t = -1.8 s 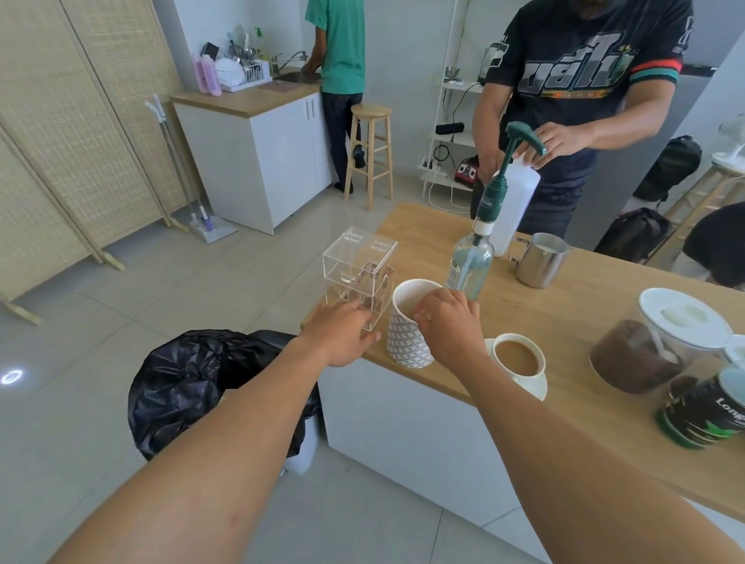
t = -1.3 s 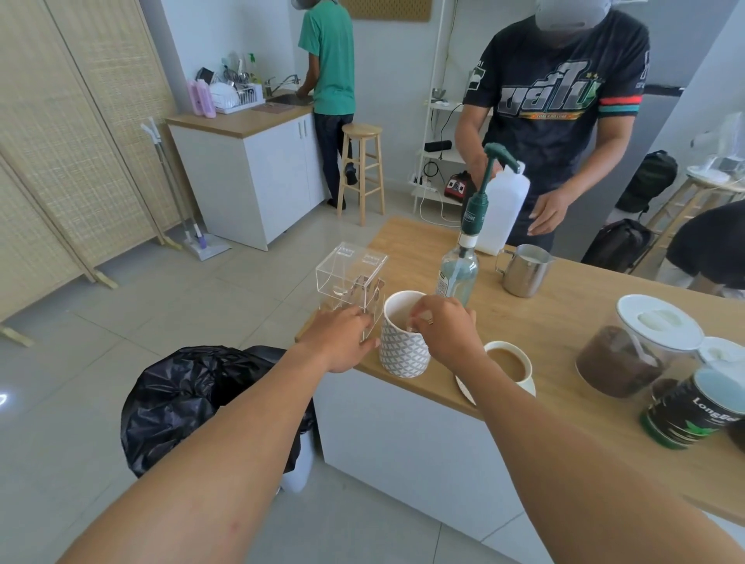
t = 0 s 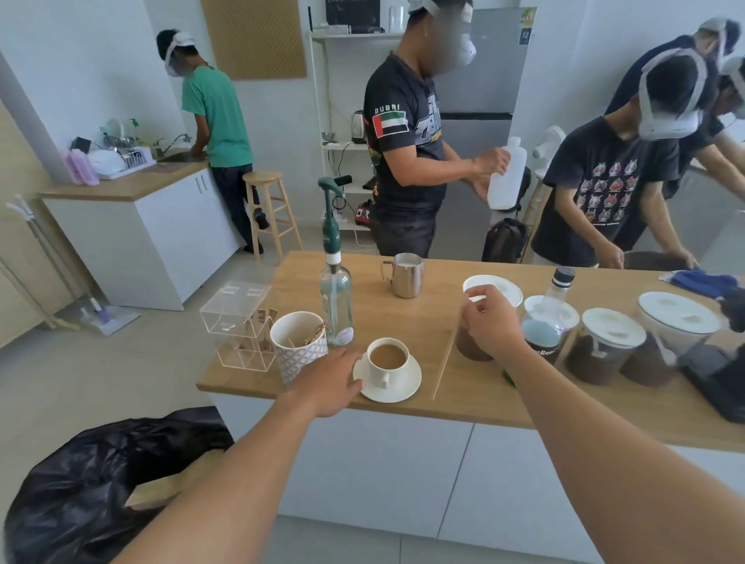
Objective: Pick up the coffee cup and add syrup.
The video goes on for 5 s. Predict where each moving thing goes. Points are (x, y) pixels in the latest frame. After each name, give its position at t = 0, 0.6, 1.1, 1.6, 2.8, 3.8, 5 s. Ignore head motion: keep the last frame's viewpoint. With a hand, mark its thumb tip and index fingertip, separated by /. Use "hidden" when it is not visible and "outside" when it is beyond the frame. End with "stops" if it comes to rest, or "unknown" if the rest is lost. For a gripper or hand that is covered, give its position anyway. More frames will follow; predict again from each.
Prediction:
wooden stirring stick: (449, 347) (419, 362) (408, 358) (402, 362) (392, 341) stops
white coffee cup: (388, 361) (388, 361) (388, 361) (388, 361) (387, 357) (383, 339) (358, 245)
left hand: (364, 378)/(362, 352) (362, 380)/(360, 359) (361, 374)/(362, 357) (362, 377)/(361, 360) (375, 383)/(373, 342) (383, 362)/(375, 329) (349, 265)/(354, 238)
right hand: (471, 302)/(467, 294) (441, 342)/(435, 339) (423, 347)/(419, 344) (414, 350)/(410, 347) (387, 377)/(392, 343) (383, 361)/(386, 331) (349, 267)/(360, 239)

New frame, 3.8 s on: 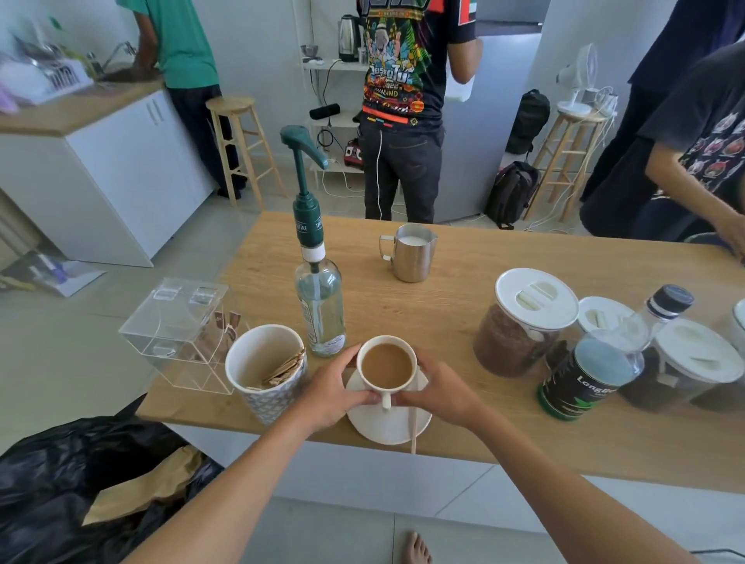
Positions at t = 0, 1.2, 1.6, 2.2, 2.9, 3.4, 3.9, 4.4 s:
white coffee cup: (387, 367) (352, 253) (344, 241) (348, 222) (346, 225) (342, 222) (335, 216) (343, 215)
green syrup pump head: (302, 141) (302, 141) (302, 141) (304, 136) (319, 154) (320, 158) (314, 154) (313, 163)
left hand: (386, 400)/(374, 347) (338, 288)/(345, 234) (323, 278)/(336, 222) (293, 95)/(301, 94) (319, 125)/(322, 149) (316, 131)/(317, 154) (314, 132)/(315, 155) (314, 136)/(315, 160)
right hand: (387, 401)/(389, 352) (337, 295)/(354, 235) (325, 283)/(345, 219) (329, 260)/(355, 201) (324, 262)/(353, 203) (318, 262)/(350, 201) (311, 256)/(344, 194) (320, 255)/(352, 195)

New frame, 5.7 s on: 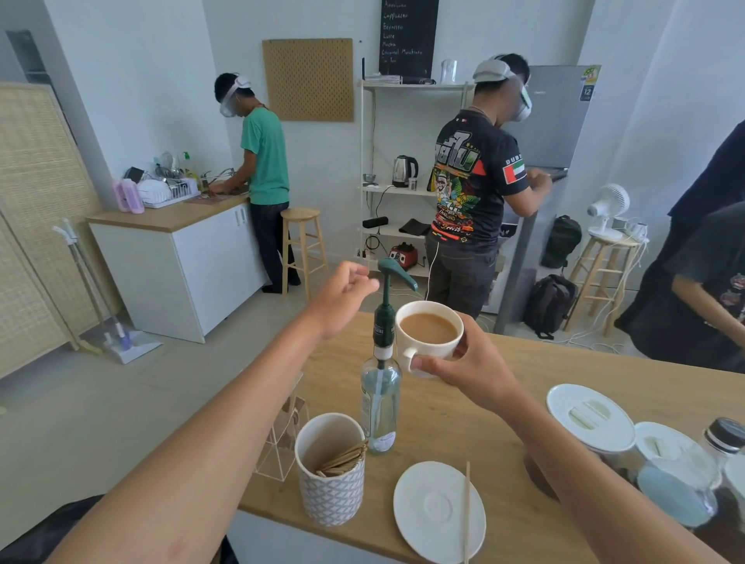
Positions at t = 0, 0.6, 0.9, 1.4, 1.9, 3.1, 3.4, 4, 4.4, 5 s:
white coffee cup: (428, 333) (453, 349) (474, 363) (486, 390) (475, 415) (447, 478) (444, 485) (442, 491) stops
left hand: (378, 280)/(372, 272) (432, 379)/(432, 323) (461, 393)/(464, 340) (482, 425)/(474, 367) (471, 450)/(463, 391) (456, 513)/(446, 454) (451, 518)/(441, 461) (452, 522)/(442, 466) (446, 521)/(439, 466) (445, 527)/(433, 465)
right hand: (413, 366)/(433, 316) (438, 382)/(455, 331) (461, 400)/(474, 343) (481, 428)/(488, 367) (482, 458)/(480, 394) (458, 515)/(454, 457) (453, 521)/(451, 467) (455, 528)/(449, 475) stops

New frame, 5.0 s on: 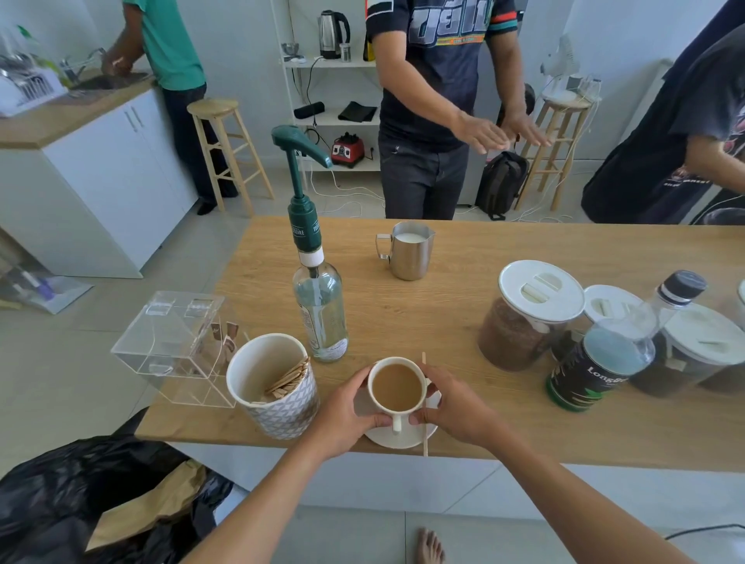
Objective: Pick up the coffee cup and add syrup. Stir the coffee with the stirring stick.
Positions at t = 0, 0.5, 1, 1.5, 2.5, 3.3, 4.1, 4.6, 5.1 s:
wooden stirring stick: (425, 404) (425, 404) (425, 404) (423, 398) (450, 381) (418, 374) (419, 365) stops
left hand: (402, 420)/(387, 365) (378, 417)/(372, 364) (360, 380)/(360, 358) (360, 388)/(361, 367) stops
right hand: (408, 419)/(403, 369) (412, 417)/(413, 363) (439, 370)/(440, 366) (422, 357)/(428, 370) (441, 335)/(446, 354) (430, 350)/(425, 352) (443, 348)/(432, 354) (446, 347)/(436, 355) (448, 344)/(437, 353)

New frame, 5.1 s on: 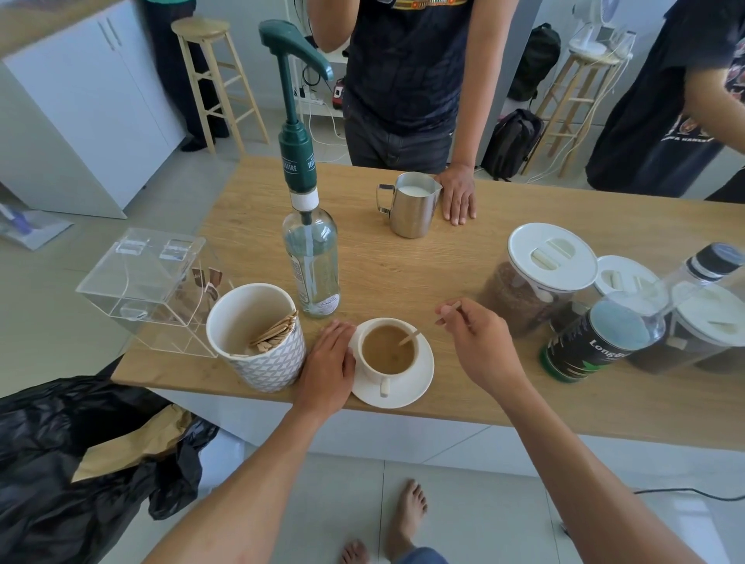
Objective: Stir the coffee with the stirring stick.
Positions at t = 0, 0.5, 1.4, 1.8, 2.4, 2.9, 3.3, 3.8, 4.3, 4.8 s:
wooden stirring stick: (424, 328) (426, 324) (416, 335) (424, 325) (418, 327) (405, 337) (413, 341) (415, 327) (423, 339) (413, 335)
right hand: (447, 307)/(435, 316) (450, 305)/(438, 318) (437, 313)/(426, 324) (446, 305)/(435, 317) (435, 304)/(426, 317) (416, 321)/(410, 329) (429, 324)/(419, 337) (434, 317)/(423, 327) (437, 317)/(427, 330) (431, 315)/(422, 326)

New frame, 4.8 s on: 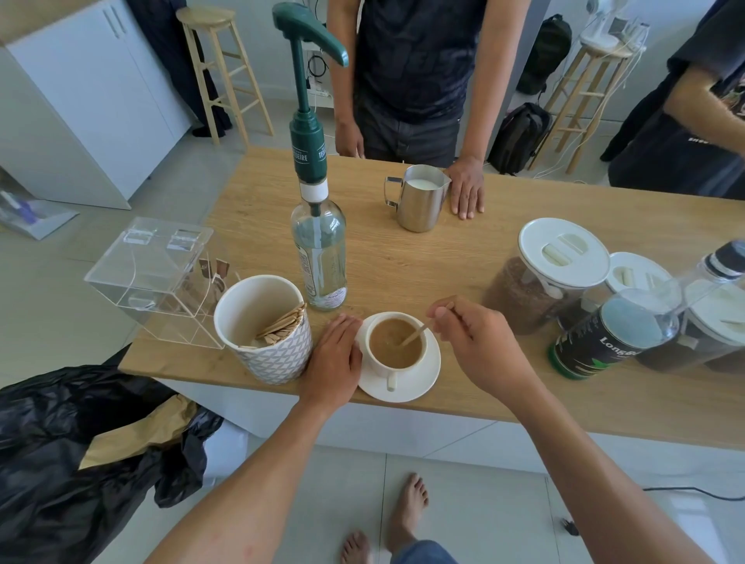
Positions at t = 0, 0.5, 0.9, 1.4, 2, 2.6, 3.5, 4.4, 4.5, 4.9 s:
wooden stirring stick: (423, 329) (425, 321) (417, 333) (428, 322) (426, 321) (427, 328) (437, 334) (427, 326) stops
right hand: (441, 310)/(431, 320) (446, 307)/(433, 316) (434, 320)/(422, 331) (448, 309)/(435, 318) (449, 308)/(435, 317) (454, 312)/(439, 322) (462, 310)/(446, 320) (457, 306)/(441, 317) (463, 304)/(447, 313) (459, 308)/(444, 320)

